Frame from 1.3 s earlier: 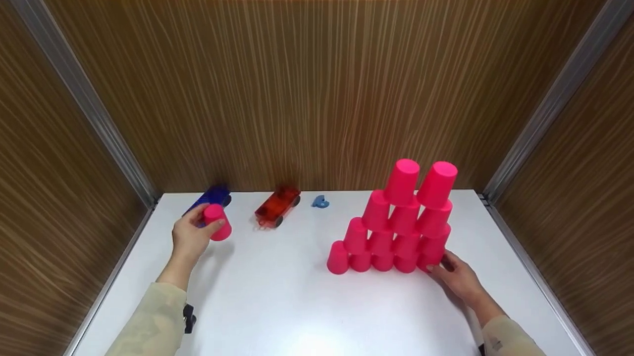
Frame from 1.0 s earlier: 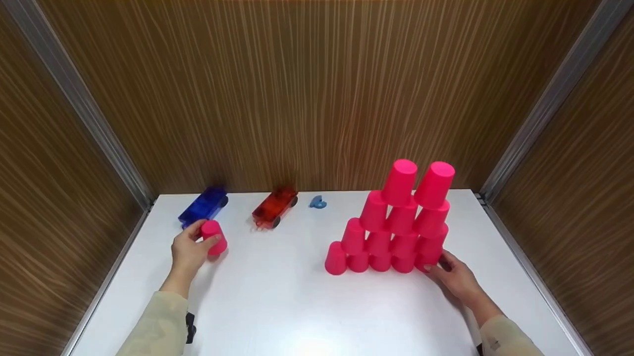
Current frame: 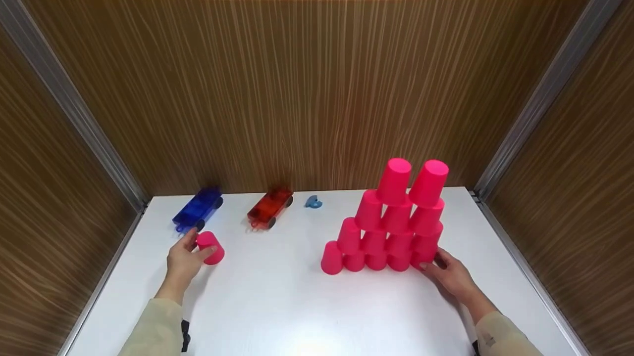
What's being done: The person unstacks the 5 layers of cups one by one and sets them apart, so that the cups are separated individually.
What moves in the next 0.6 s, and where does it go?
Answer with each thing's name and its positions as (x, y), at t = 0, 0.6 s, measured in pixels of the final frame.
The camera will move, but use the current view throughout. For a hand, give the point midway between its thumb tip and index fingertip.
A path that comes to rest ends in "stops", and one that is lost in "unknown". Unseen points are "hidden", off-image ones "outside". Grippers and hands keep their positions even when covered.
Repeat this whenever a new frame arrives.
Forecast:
left hand: (210, 235) (214, 198)

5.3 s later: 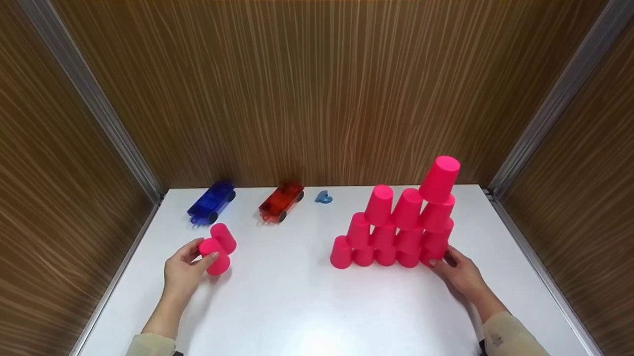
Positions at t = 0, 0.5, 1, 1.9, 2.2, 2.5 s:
left hand: (215, 243) (216, 250) (216, 252) (216, 228) (244, 193) (306, 162)

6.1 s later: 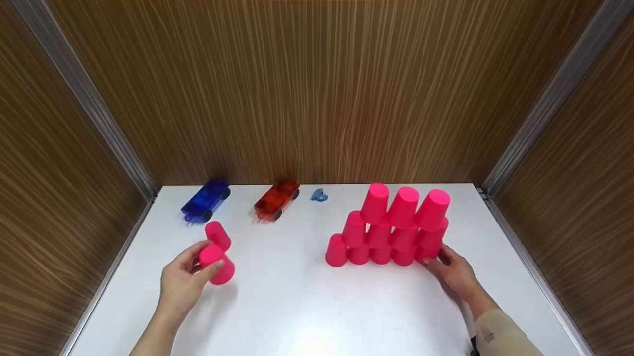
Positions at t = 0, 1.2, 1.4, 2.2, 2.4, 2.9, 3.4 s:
pink plastic cup: (217, 264) (200, 286) stops
left hand: (222, 246) (203, 272) (203, 273) (203, 272) (199, 267) (225, 223) (331, 188)

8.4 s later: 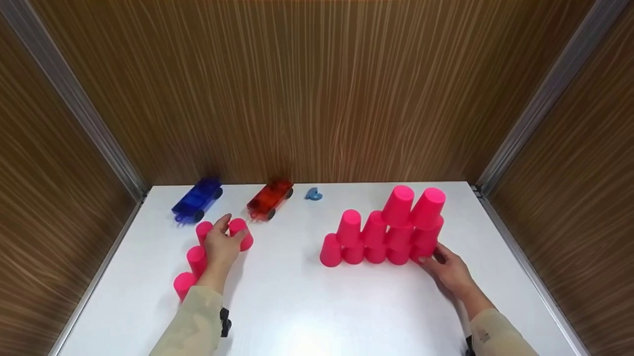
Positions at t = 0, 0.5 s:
left hand: (243, 218) (262, 193)

